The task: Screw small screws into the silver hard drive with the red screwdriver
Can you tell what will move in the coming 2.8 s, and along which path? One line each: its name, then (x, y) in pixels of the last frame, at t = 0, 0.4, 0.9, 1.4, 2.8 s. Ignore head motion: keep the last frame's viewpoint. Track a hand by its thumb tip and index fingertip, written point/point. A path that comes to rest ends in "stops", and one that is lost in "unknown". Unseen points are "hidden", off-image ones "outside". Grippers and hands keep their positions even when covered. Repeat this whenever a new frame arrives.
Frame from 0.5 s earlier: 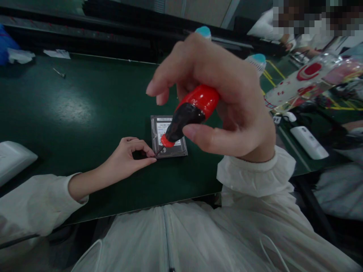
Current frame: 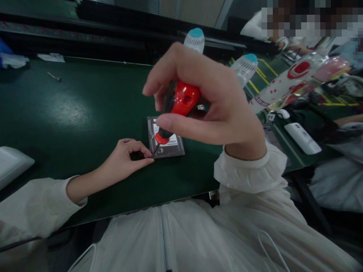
right hand: (162, 118)/(147, 98) (162, 116)/(148, 97) (163, 117)/(153, 103) (150, 120)/(139, 99) (193, 103)/(144, 96)

